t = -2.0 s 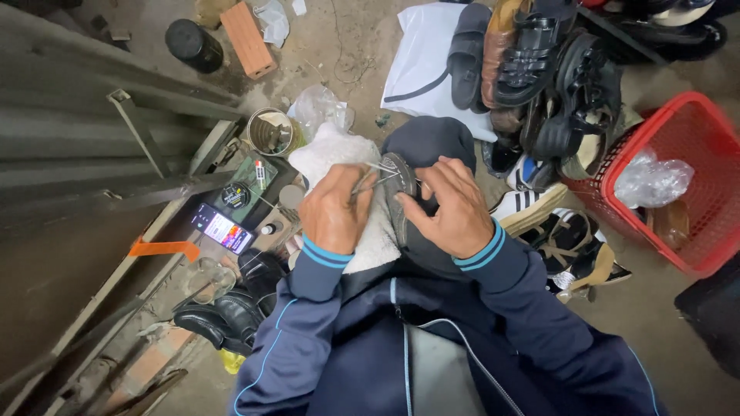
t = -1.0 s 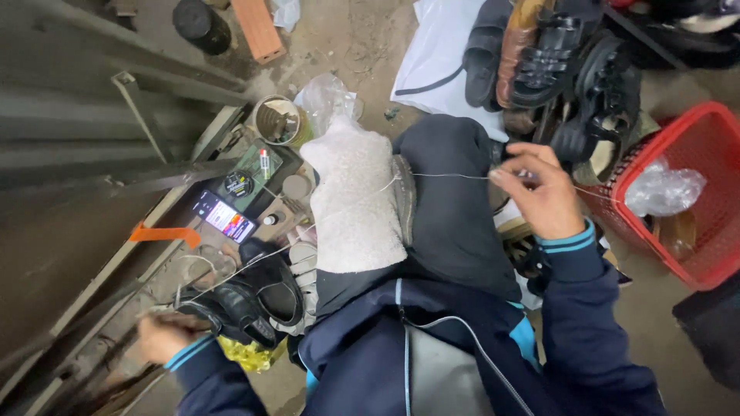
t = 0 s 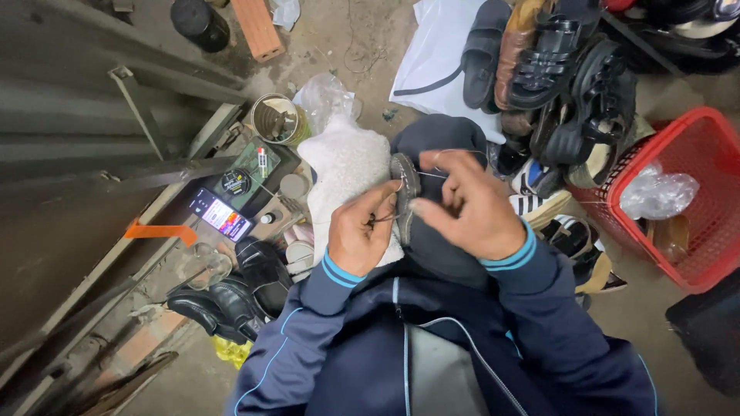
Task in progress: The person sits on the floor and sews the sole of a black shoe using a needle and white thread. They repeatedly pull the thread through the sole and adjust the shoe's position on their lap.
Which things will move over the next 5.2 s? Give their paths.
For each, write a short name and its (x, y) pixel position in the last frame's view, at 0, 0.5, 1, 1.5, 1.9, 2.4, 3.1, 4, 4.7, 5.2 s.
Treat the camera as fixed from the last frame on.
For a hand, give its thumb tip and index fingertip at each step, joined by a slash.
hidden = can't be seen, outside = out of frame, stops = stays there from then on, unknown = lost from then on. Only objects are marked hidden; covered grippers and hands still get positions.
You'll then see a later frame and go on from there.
dark shoe sole with white stitching: (405, 196) (414, 192) (427, 193) (426, 192) (414, 199) (403, 197) (398, 203) (399, 203) (392, 204) (392, 204)
sewing awl needle: (384, 218) (404, 210) (437, 178) (445, 172) (407, 176) (397, 164) (388, 169) (389, 169) (287, 196) (311, 209)
white thread: (432, 174) (479, 170) (429, 168) (429, 168) (429, 168) (429, 168) (472, 152) (418, 166) (398, 175) (443, 186)
left hand: (390, 196)/(400, 182) (410, 200)/(415, 184) (409, 206)/(430, 179) (425, 199)/(443, 178) (385, 200)/(405, 187) (364, 178)/(392, 171) (380, 177)/(378, 183) (382, 178)/(379, 183) (309, 205)/(281, 228) (330, 202)/(327, 219)
right hand: (420, 201)/(429, 156) (422, 199)/(447, 214) (456, 182)/(476, 201) (453, 181)/(470, 198) (422, 185)/(444, 204) (405, 190)/(414, 179) (429, 200)/(421, 202) (425, 168)/(407, 156) (415, 177)/(410, 149) (501, 211)/(500, 186)

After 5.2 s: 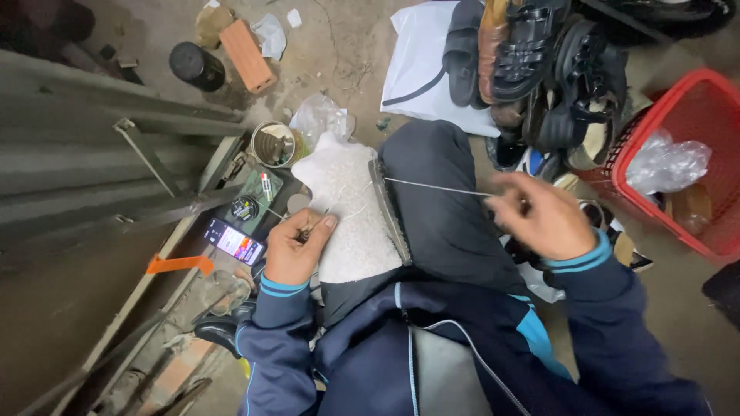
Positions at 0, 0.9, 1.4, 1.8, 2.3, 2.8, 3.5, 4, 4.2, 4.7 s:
sewing awl needle: (310, 226) (339, 219) (333, 220) (327, 221) (363, 198) (373, 194) (194, 341) (363, 220) (368, 222) (387, 200)
white thread: (434, 187) (524, 186) (451, 230) (344, 194) (360, 186) (377, 179) (370, 200) (359, 177) (392, 171) (383, 177)
left hand: (327, 217)/(326, 234) (352, 219)/(351, 219) (336, 201)/(348, 211) (342, 210)/(343, 217) (366, 203)/(356, 227) (377, 193)/(376, 191) (200, 332)/(200, 350) (371, 198)/(370, 187) (373, 199)/(381, 189) (385, 198)/(388, 181)
right hand: (496, 204)/(492, 180) outside unknown

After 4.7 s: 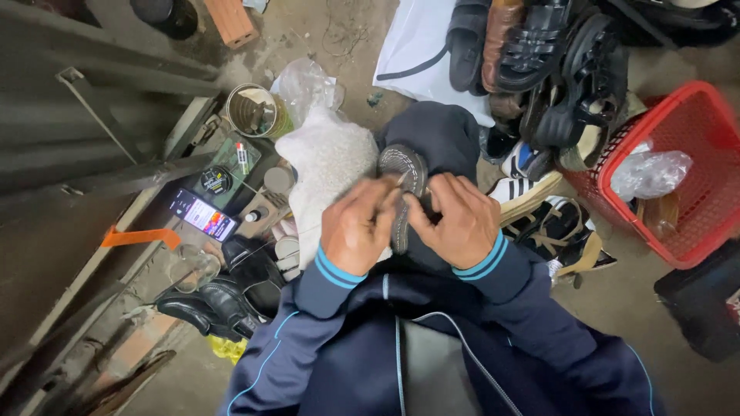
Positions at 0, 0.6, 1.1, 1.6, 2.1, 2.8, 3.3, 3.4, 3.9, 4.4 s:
dark shoe sole with white stitching: (401, 194) (414, 190) (412, 190) (395, 194) (385, 200) (385, 207) stops
sewing awl needle: (396, 197) (427, 169) (426, 167) (390, 167) (373, 168) (369, 173) (371, 171) (372, 170) (266, 190) (263, 196)
white thread: (401, 177) (418, 165) (418, 165) (418, 165) (419, 161) (410, 183) (394, 177) (399, 173) (391, 173) (405, 193)
left hand: (393, 194)/(398, 176) (404, 204)/(423, 183) (399, 199)/(421, 181) (359, 184)/(385, 179) (340, 184)/(359, 171) (348, 182)/(361, 177) (349, 181)/(365, 177) (349, 181)/(363, 176) (320, 195)/(286, 218) (324, 196)/(318, 210)
right hand: (409, 193)/(439, 212) (439, 177)/(457, 192) (437, 178)/(454, 191) (398, 187)/(415, 193) (402, 185)/(406, 182) (406, 202)/(399, 201) (398, 182)/(389, 158) (403, 182)/(396, 150) (406, 178)/(398, 158) (433, 218)/(427, 215)

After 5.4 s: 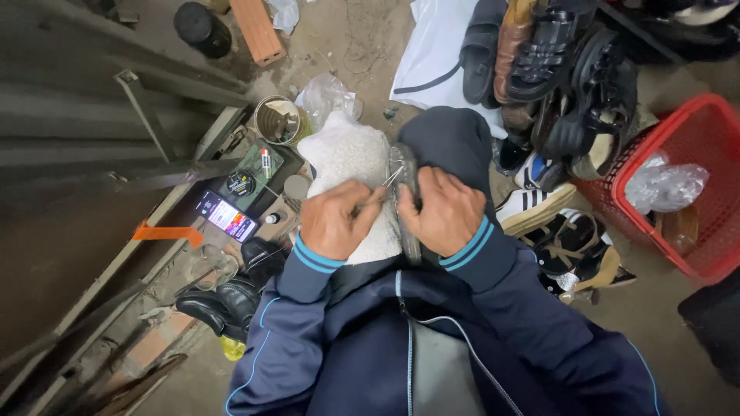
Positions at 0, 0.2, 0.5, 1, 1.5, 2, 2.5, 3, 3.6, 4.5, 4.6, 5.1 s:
dark shoe sole with white stitching: (406, 200) (413, 202) (422, 197) (413, 225) (416, 229) (410, 230) (409, 227) (408, 228) (510, 208) (518, 206) (518, 206) (516, 214)
sewing awl needle: (377, 196) (391, 181) (405, 173) (265, 238) (206, 291) (381, 201) (395, 202) (379, 208) (401, 192) (436, 167) stops
white thread: (393, 176) (402, 166) (415, 142) (313, 206) (317, 224) (425, 164) (413, 178) (389, 175) (415, 188) (441, 162) stops
left hand: (381, 194)/(370, 211) (389, 173)/(382, 175) (407, 153)/(409, 147) (231, 255)/(238, 255) (206, 297)/(203, 293) (372, 186)/(368, 173) (381, 186)/(391, 175) (379, 187)/(385, 180) (400, 202)/(397, 178) (416, 195)/(429, 176) stops
right hand: (404, 185)/(421, 185) (423, 182)/(439, 194) (431, 174)/(449, 189) (407, 180)/(433, 202) (407, 185)/(434, 201) (517, 147)/(513, 194) (421, 190)/(419, 180) (424, 242)/(405, 214) (486, 212)/(501, 176) (495, 218)/(513, 188) (495, 218)/(512, 188) (487, 222)/(505, 191)

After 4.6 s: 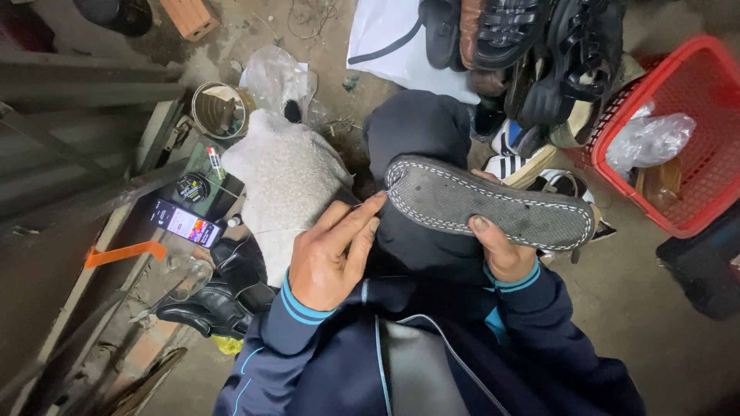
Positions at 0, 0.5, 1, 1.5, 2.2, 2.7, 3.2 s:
dark shoe sole with white stitching: (490, 206) (488, 217) (437, 264) (383, 281) (365, 270) (369, 278) (367, 268)
sewing awl needle: (391, 187) (391, 188) (385, 186) (366, 192) (337, 194) (343, 204) hidden
white thread: (395, 180) (395, 180) (395, 180) (395, 180) (363, 208) (362, 202) (353, 178)
left hand: (371, 221)/(384, 199) (365, 221)/(382, 200) (347, 204)/(377, 190) (345, 207)/(363, 193) (316, 206)/(329, 200) (338, 206)/(337, 205) (337, 205)/(317, 215)
right hand: (467, 218)/(484, 186) (458, 227)/(476, 191) (414, 259)/(417, 221) (419, 264)/(410, 238) (381, 220)/(378, 221) (368, 207)/(354, 186) (379, 203)/(350, 168)

